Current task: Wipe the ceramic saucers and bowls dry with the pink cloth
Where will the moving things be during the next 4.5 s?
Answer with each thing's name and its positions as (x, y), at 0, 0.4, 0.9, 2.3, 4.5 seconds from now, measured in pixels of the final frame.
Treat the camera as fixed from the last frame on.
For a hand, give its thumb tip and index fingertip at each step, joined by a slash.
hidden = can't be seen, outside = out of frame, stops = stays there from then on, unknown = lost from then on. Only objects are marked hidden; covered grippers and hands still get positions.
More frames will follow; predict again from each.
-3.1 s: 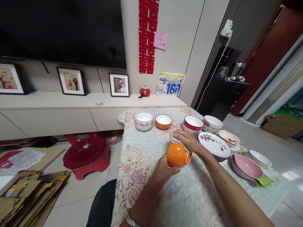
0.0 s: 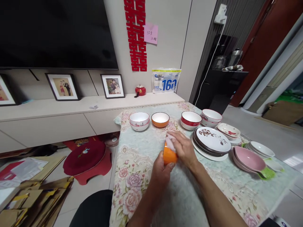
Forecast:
orange bowl with white interior: (170, 154) (179, 157) (179, 150) hidden hidden
pale pink cloth: (170, 143) (180, 143) hidden (157, 156) (157, 158)
left hand: (175, 162)/(173, 154) (180, 169)/(179, 161) (176, 164)/(173, 154) unknown
right hand: (173, 140)/(166, 134) (178, 138)/(172, 138) unknown

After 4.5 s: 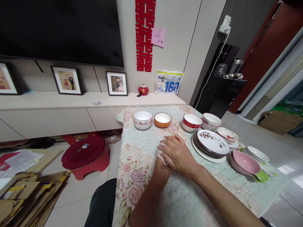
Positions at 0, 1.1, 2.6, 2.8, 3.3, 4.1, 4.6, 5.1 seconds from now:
orange bowl with white interior: hidden (167, 148) (172, 152) (169, 150) (169, 151) (173, 150) (173, 151) (175, 148)
pale pink cloth: (162, 155) (177, 145) (178, 143) (179, 148) (173, 145) (189, 149) (186, 155) (186, 157)
left hand: (172, 150)/(172, 145) (171, 153)/(166, 141) (170, 151)/(171, 144) (167, 150)/(168, 144) (170, 151)/(170, 145) (171, 152)/(173, 143) (171, 152)/(173, 144) (176, 158)/(176, 156)
right hand: (163, 151)/(158, 148) (180, 145)/(176, 142) (179, 136)/(174, 135) (181, 148)/(179, 138) (176, 141)/(172, 134) (183, 144)/(183, 138) (186, 150)/(183, 138) (185, 141)/(182, 144)

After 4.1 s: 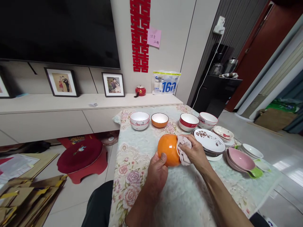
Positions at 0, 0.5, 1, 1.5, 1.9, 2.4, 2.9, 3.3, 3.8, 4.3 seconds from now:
pale pink cloth: (184, 149) (181, 155) (182, 157) (181, 164) (181, 164) (184, 152) (168, 147) (173, 168) (166, 165) hidden
left hand: (167, 152)/(169, 143) (167, 152)/(169, 144) (172, 158)/(172, 155) (170, 161)/(174, 166) (174, 158)/(165, 143) (167, 148)/(159, 142) (167, 150)/(161, 142) (165, 150)/(157, 141) (163, 148)/(156, 143) (161, 147)/(157, 143)
right hand: (179, 143)/(178, 137) (182, 149)/(179, 137) (180, 141)/(178, 144) (174, 150)/(172, 139) (174, 149)/(174, 143) (181, 144)/(181, 140) (169, 153)/(164, 148) (166, 165)/(159, 155) (171, 166)/(162, 164) (170, 167)/(162, 165)

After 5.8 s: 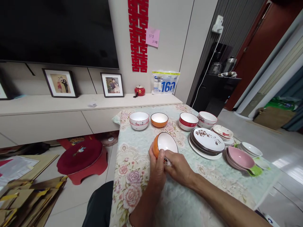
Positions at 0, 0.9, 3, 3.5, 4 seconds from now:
pale pink cloth: (168, 161) (166, 161) hidden hidden (163, 150)
right hand: (166, 164)/(162, 163) (171, 164)/(164, 163) (162, 165)/(158, 162) (170, 170)/(161, 165) (165, 154)/(159, 152)

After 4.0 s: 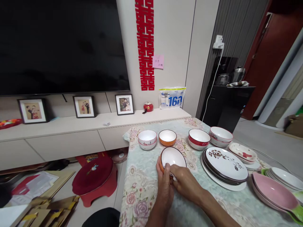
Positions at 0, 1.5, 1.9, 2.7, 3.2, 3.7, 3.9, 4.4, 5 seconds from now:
orange bowl with white interior: hidden (172, 163) (173, 163) (173, 164) (173, 164) (173, 166) (176, 169) (180, 175) (179, 167)
pale pink cloth: (172, 176) (172, 169) (171, 175) (174, 168) (172, 172) (188, 160) (183, 157) (183, 162) (192, 166)
right hand: (174, 181)/(167, 178) (178, 176)/(169, 173) (178, 181)/(166, 174) (176, 173)/(172, 174) (178, 177)/(169, 176) (188, 159)/(186, 152) (186, 163)/(182, 151) (188, 165)/(180, 155) (189, 158)/(188, 155)

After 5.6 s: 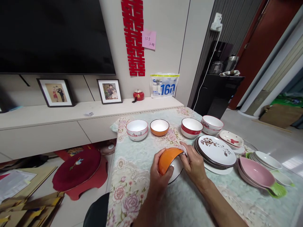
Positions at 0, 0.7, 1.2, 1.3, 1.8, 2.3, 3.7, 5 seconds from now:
orange bowl with white interior: (171, 164) (173, 161) (168, 160) (167, 159) (170, 162) (167, 159) (170, 160) (174, 164)
pale pink cloth: (184, 152) (184, 154) (178, 165) (178, 165) (183, 158) (177, 166) (171, 155) (194, 159)
left hand: (172, 165)/(165, 149) (175, 166)/(167, 149) (167, 160)/(157, 147) (166, 160)/(156, 147) (174, 167)/(165, 149) (164, 159)/(155, 148) (164, 155)/(160, 147) (159, 154)/(165, 153)
right hand: (183, 152)/(179, 143) (184, 155)/(180, 149) (174, 153)/(173, 158) (173, 153)/(173, 158) (182, 158)/(179, 150) (173, 154)/(172, 158) (179, 156)/(172, 151) (190, 165)/(178, 155)

